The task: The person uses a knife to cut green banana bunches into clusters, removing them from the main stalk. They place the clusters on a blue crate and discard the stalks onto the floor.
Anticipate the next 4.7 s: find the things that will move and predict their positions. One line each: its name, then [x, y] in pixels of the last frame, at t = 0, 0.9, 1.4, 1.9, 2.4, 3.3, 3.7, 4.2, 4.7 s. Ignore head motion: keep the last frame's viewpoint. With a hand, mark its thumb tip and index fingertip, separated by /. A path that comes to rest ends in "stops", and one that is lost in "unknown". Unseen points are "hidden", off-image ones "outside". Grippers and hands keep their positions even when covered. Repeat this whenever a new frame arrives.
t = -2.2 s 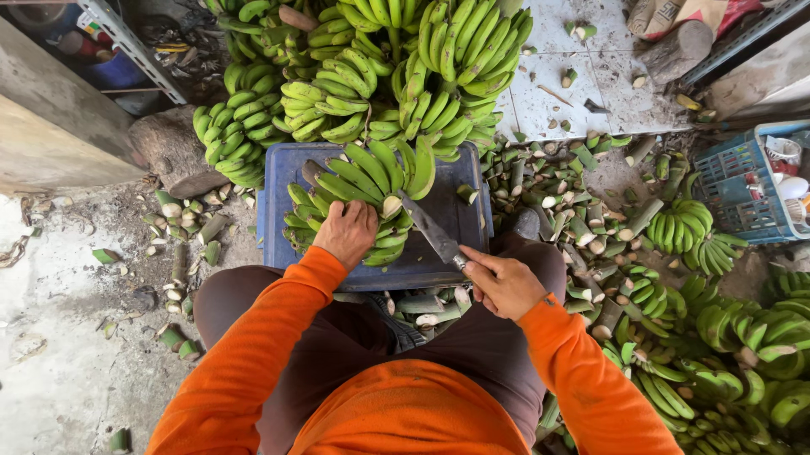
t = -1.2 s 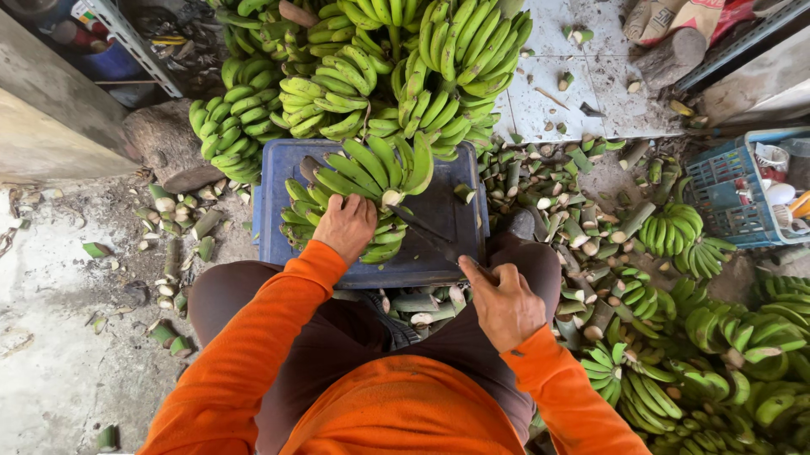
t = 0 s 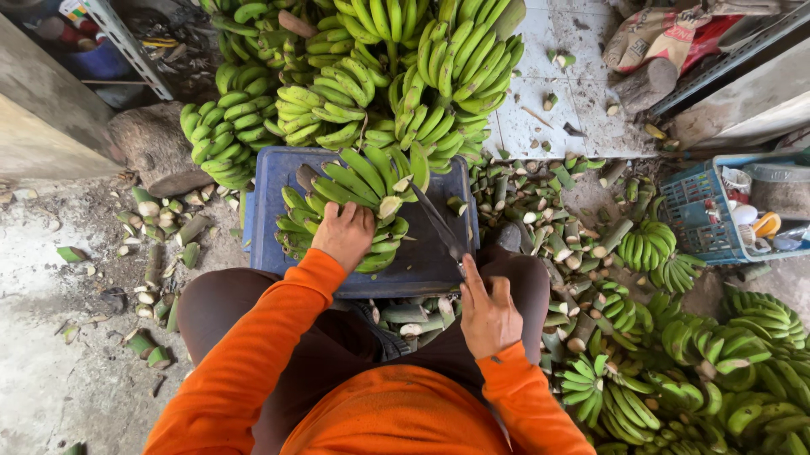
knife with wooden handle: [445, 236] [417, 260] [370, 253] [360, 249] [368, 242] [488, 275] [658, 379] outside [795, 381]
green banana cluster: [373, 179] [376, 196] [369, 185] [370, 187] [368, 189] [444, 263] [586, 342] outside hidden
left hand: [364, 235]/[363, 216] [403, 235]/[373, 218] [412, 218]/[382, 209] [381, 262]/[370, 246] [405, 226]/[377, 218] [445, 278]/[434, 259] [593, 361]/[575, 350] [453, 286]/[456, 266] [350, 255]/[338, 231]
right hand: [464, 290]/[469, 259] [422, 289]/[402, 282] [370, 264]/[356, 273] [352, 245]/[340, 261] [357, 272]/[343, 270] [431, 327]/[453, 298] [576, 379]/[586, 381] outside [728, 370]/[731, 370]

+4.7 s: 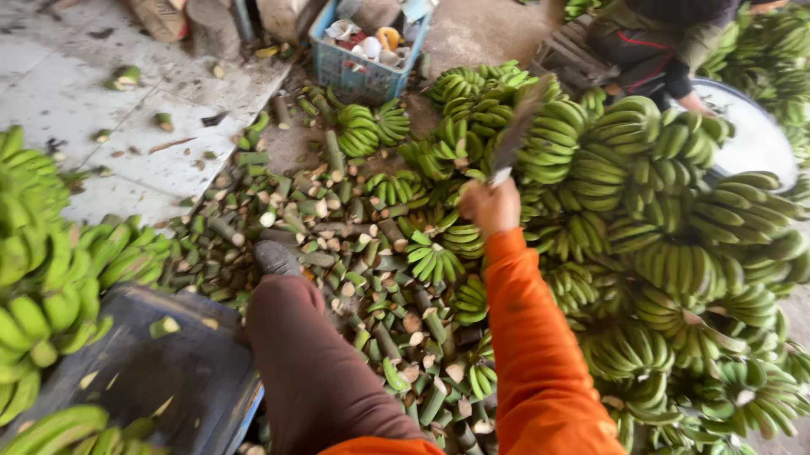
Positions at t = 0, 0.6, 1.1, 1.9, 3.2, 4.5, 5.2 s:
knife with wooden handle: [509, 152] [284, 296] [297, 305] [308, 300] [275, 301] [231, 400] [225, 396]
banana stalk with green bananas: [53, 432] [53, 432] [124, 444] [137, 426] [142, 362] [140, 364] [168, 331]
green banana cluster: [120, 445] [120, 445] [185, 391] [191, 382] [173, 414] [195, 403] [211, 378]
left hand: [167, 425]/[137, 421] outside [73, 424]/[85, 442] [63, 394]/[67, 427] [138, 355]/[125, 384] [135, 377]/[130, 378] [150, 338]/[146, 347]
right hand: [479, 185]/[482, 182] [289, 331]/[295, 330] [303, 333]/[302, 331] [314, 328]/[312, 323] [305, 340]/[290, 324] [282, 400]/[243, 399] [261, 399]/[230, 385]

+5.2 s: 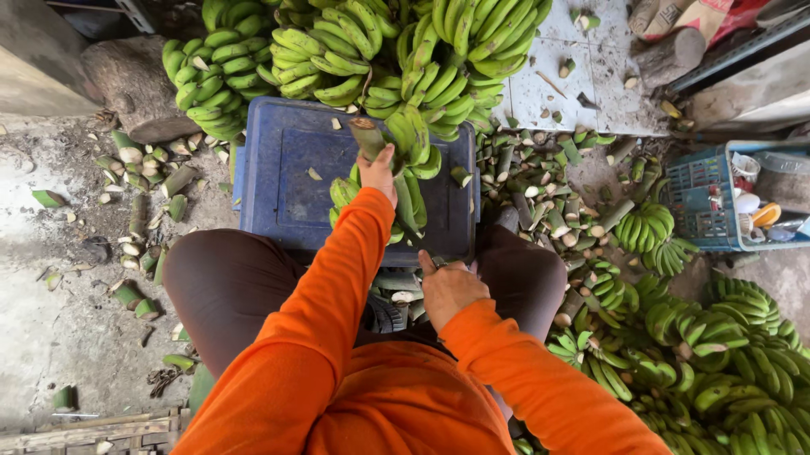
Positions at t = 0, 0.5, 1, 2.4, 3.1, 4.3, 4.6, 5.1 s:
knife with wooden handle: [420, 248] [419, 228] [427, 232] [433, 263] [386, 266] [379, 244] [485, 275] [457, 219]
banana stalk with green bananas: [399, 149] [394, 140] [400, 138] [325, 159] stops
green banana cluster: [377, 206] [375, 195] [376, 193] [357, 246] [345, 241] [351, 229] [350, 238] [400, 220]
left hand: [387, 140]/[367, 138] [388, 135]/[371, 138] [391, 135]/[374, 137] [350, 245]/[333, 228] [340, 236]/[321, 226] [341, 218]/[324, 214] [339, 236]/[319, 236] [396, 219]/[395, 203]
right hand: [441, 280]/[427, 244] [431, 264]/[422, 232] [438, 261]/[428, 227] [453, 308]/[444, 270] [420, 317]/[392, 273] [410, 289]/[382, 246] [480, 307]/[488, 301] [437, 236]/[461, 235]

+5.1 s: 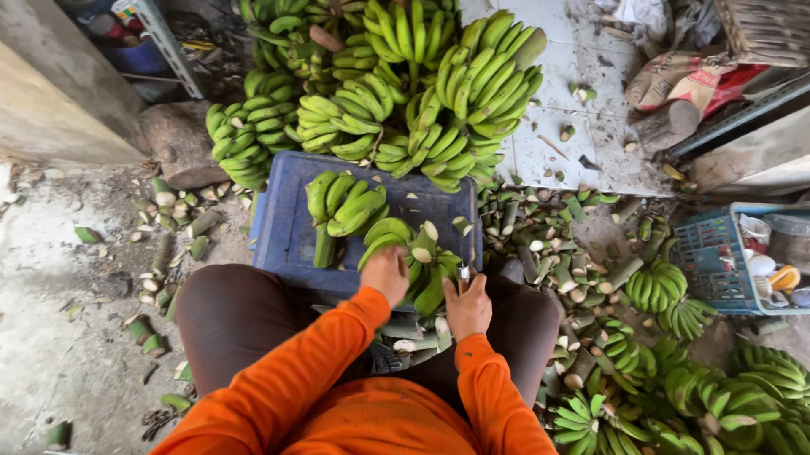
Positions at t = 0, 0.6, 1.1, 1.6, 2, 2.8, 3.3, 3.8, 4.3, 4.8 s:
knife with wooden handle: [464, 263] [469, 265] [436, 292] [428, 284] [423, 270] [434, 284] [429, 280] [424, 265] [421, 269] [433, 271]
green banana cluster: [411, 263] [417, 275] [401, 261] [399, 258] [400, 255] [400, 255] [397, 252] [397, 248] [395, 247] [398, 254]
left hand: [408, 262]/[408, 247] [399, 263]/[384, 226] [392, 249]/[373, 219] [395, 245]/[374, 215] [394, 248]/[378, 219] [384, 264]/[371, 238] stops
right hand: [445, 278]/[468, 279] [460, 278]/[477, 277] [445, 333]/[447, 296] [440, 334]/[442, 292] [441, 308]/[433, 273] [465, 331]/[447, 292] [463, 321]/[443, 285] [450, 302]/[436, 272] [431, 298]/[428, 271] [446, 303]/[440, 274]

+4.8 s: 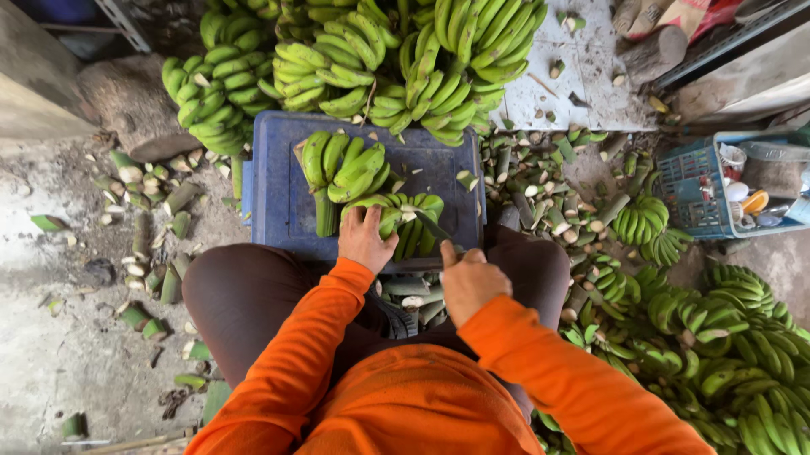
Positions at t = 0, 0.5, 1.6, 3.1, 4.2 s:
knife with wooden handle: [444, 236] [440, 251] [427, 241] [437, 241] [403, 257]
green banana cluster: [401, 220] [398, 221] [397, 220] [397, 222] [423, 214]
left hand: [391, 235]/[377, 207] [383, 239]/[369, 213] [386, 240]/[373, 212] [386, 238]/[371, 208] [372, 266]/[382, 252]
right hand: [461, 269]/[451, 239] [481, 291]/[454, 254] [449, 272]/[434, 242] [455, 277]/[440, 242] [406, 254]/[394, 264]

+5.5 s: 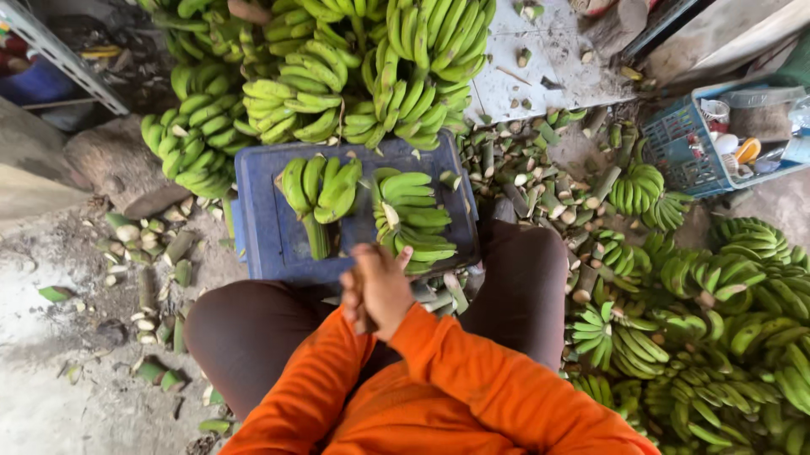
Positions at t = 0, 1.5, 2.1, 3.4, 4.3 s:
knife with wooden handle: [364, 246] [396, 247] [362, 230] [457, 254] outside
green banana cluster: [413, 217] [412, 207] [409, 206] [372, 292] [755, 349]
left hand: [370, 249]/[389, 247] [372, 237]/[394, 248] [376, 241]/[390, 248] [338, 272]/[355, 242] [444, 175]/[446, 146]
right hand: [361, 250]/[348, 255] [395, 247]/[389, 256] [360, 245]/[351, 264] [434, 279]/[433, 244] outside

